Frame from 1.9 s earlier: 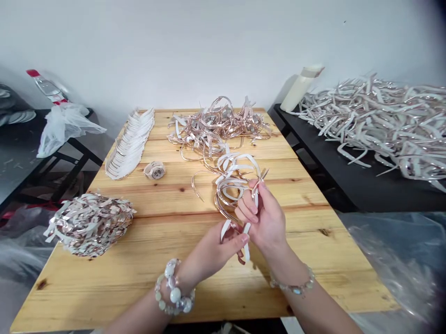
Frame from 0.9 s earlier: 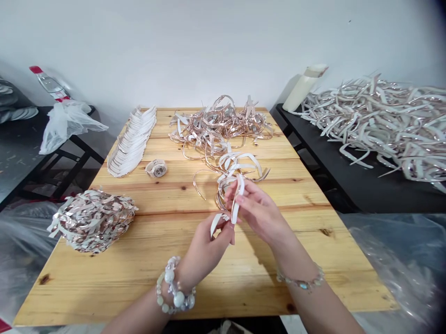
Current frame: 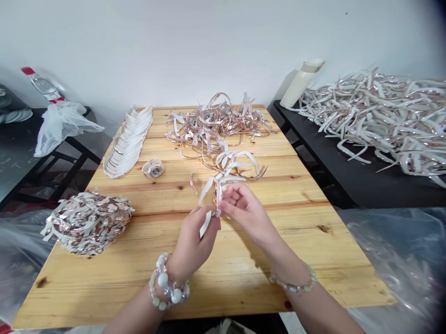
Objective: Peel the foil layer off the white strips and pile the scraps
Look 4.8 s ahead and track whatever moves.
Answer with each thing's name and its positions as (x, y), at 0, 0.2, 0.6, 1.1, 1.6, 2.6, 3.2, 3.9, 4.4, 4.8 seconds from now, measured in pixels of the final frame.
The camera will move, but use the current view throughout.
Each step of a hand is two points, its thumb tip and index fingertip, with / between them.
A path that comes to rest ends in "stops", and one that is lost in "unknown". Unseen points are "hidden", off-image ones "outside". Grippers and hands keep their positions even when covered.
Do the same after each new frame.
white foil-backed strip: (218, 192) (210, 197) (213, 208) (190, 228) (190, 254) stops
white foil-backed strip: hidden hidden hidden hidden hidden (237, 177) (282, 151) (224, 179) (227, 182) (227, 183)
small wad of peeled foil: (206, 223) (200, 221) (207, 231) (151, 206) (179, 202) (209, 226) (201, 218) (193, 210) hidden hidden
left hand: (215, 217)/(221, 222) (213, 213)/(220, 221) (218, 223)/(227, 226) (147, 188)/(163, 198) (189, 194)/(201, 215) (221, 220)/(214, 233) (187, 212)/(187, 217) (204, 202)/(206, 207) (212, 207)/(210, 227) (214, 223)/(214, 238)
right hand: (220, 204)/(226, 197) (215, 215)/(214, 204) (226, 203)/(214, 204) (198, 255)/(202, 263) (222, 197)/(225, 210) (240, 184)/(239, 185) (288, 169)/(286, 173) (247, 178)/(232, 194) (213, 204)/(213, 223) (212, 205)/(215, 230)

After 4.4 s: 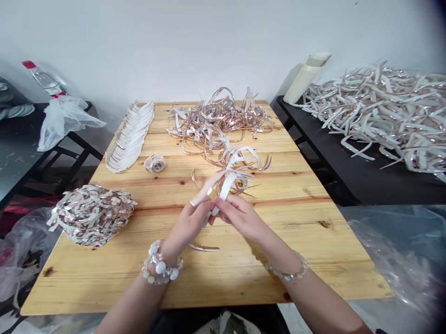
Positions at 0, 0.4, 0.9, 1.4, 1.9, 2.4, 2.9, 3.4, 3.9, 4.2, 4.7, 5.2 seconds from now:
white foil-backed strip: (229, 176) (229, 177) (234, 179) (243, 169) (243, 176) (245, 170) (243, 169) (244, 169) (243, 169) (243, 169) (243, 170) (212, 207)
left hand: (213, 201)/(212, 220) (215, 216)/(215, 231) (218, 210)/(219, 229) (212, 216)/(225, 225) (209, 212)/(219, 205) (210, 218)/(202, 235) (209, 217)/(208, 219) (204, 220)/(203, 235) (207, 225)/(197, 235) (212, 221)/(211, 232) (222, 207)/(220, 218) (214, 207)/(211, 217)
right hand: (215, 197)/(215, 216) (214, 198)/(217, 223) (218, 198)/(219, 220) (222, 193)/(225, 213) (224, 195)/(228, 212) (224, 190)/(231, 208) (222, 190)/(227, 207) (222, 190)/(227, 207) (221, 190)/(226, 207) (222, 190)/(228, 207) (221, 192)/(227, 209) (213, 206)/(216, 218)

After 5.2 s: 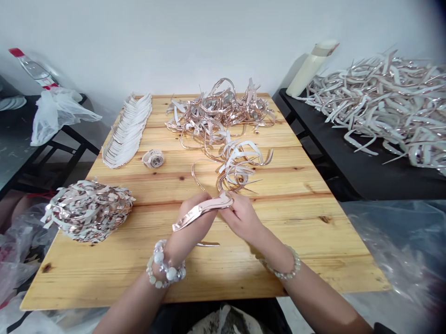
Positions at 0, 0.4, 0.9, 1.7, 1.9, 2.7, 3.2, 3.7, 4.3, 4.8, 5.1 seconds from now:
white foil-backed strip: (213, 203) (254, 179) (226, 170) (229, 202) (231, 202) (235, 203) (256, 193) (257, 199) (257, 202) (262, 207) (238, 189)
small wad of peeled foil: hidden hidden hidden (212, 223) (218, 236) (224, 249) (244, 290) (235, 261) (227, 235) (239, 265) (211, 230)
left hand: (214, 203)/(211, 212) (213, 203)/(218, 216) (218, 201)/(221, 215) (229, 217)/(232, 237) (239, 229)/(239, 245) (247, 249)/(244, 272) (264, 311)/(256, 320) (222, 200)/(225, 211) (242, 231)/(234, 248) (261, 267)/(249, 280) (233, 229)/(235, 249)
right hand: (214, 202)/(217, 214) (223, 190)/(222, 212) (217, 193)/(227, 204) (229, 188)/(232, 208) (226, 183)/(235, 204) (232, 180)/(228, 195) (253, 167)/(254, 177) (265, 169)/(262, 182) (249, 171)/(252, 180) (255, 168)/(255, 173) (255, 178)/(222, 184)

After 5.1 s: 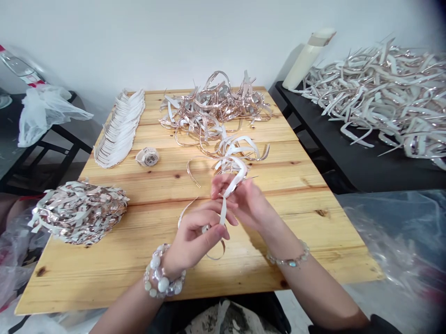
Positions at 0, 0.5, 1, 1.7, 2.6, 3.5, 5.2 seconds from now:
white foil-backed strip: (232, 186) (235, 202) (236, 203) (254, 187) (227, 195) (213, 211) hidden
small wad of peeled foil: (206, 229) (225, 256) (232, 279) (245, 304) hidden hidden (188, 189)
left hand: (227, 227)/(230, 247) (241, 258)/(227, 266) (244, 278)/(233, 280) (259, 310)/(262, 315) (206, 213)/(214, 228) (223, 208)/(218, 229) (182, 177)/(195, 180)
right hand: (249, 175)/(216, 182) (225, 179)/(221, 207) (223, 175)/(222, 195) (254, 152)/(249, 172) (235, 172)/(226, 204) (211, 198)/(210, 200) unknown

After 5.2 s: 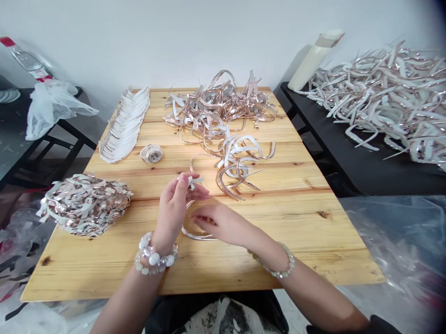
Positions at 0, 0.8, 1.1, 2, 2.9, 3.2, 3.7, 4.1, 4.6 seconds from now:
white foil-backed strip: hidden hidden hidden (204, 175) (169, 156) (136, 170) (218, 201) (237, 201) (229, 188)
bunch of curled foil-backed strips: (232, 173) (227, 168) (232, 171) (225, 173) (229, 164) (231, 164) (231, 160) stops
small wad of peeled foil: (191, 185) (196, 194) (201, 196) hidden hidden (161, 185) (180, 191) (191, 195) (196, 203)
left hand: (186, 173)/(198, 177) (198, 200)/(208, 199) (205, 200)/(215, 197) (208, 185)/(206, 196) (172, 173)/(176, 178) (162, 170)/(166, 176) (225, 214)/(229, 211) (205, 189)/(202, 180) (218, 198)/(216, 207)

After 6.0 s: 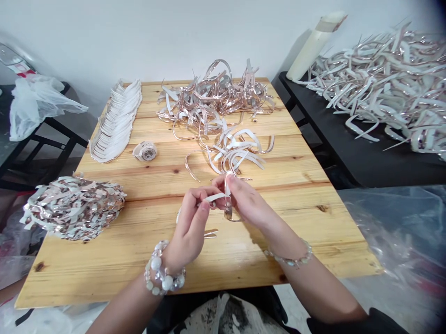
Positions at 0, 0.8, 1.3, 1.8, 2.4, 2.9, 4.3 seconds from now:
white foil-backed strip: (226, 190) (234, 198) (252, 196) (237, 194) (226, 187) (239, 199) (268, 182)
small wad of peeled foil: hidden (207, 232) (201, 229) hidden hidden hidden (228, 236)
left hand: (207, 201)/(211, 208) (219, 225)/(219, 233) (215, 234)/(216, 233) (234, 213)/(227, 229) (221, 202)/(230, 215) (241, 232)/(245, 239) (233, 243)/(246, 241)
right hand: (225, 173)/(219, 195) (224, 170)/(228, 188) (253, 150)/(254, 168) (241, 172)/(234, 188) (221, 178)/(215, 196) (236, 162)/(230, 184) (269, 145)/(266, 162)

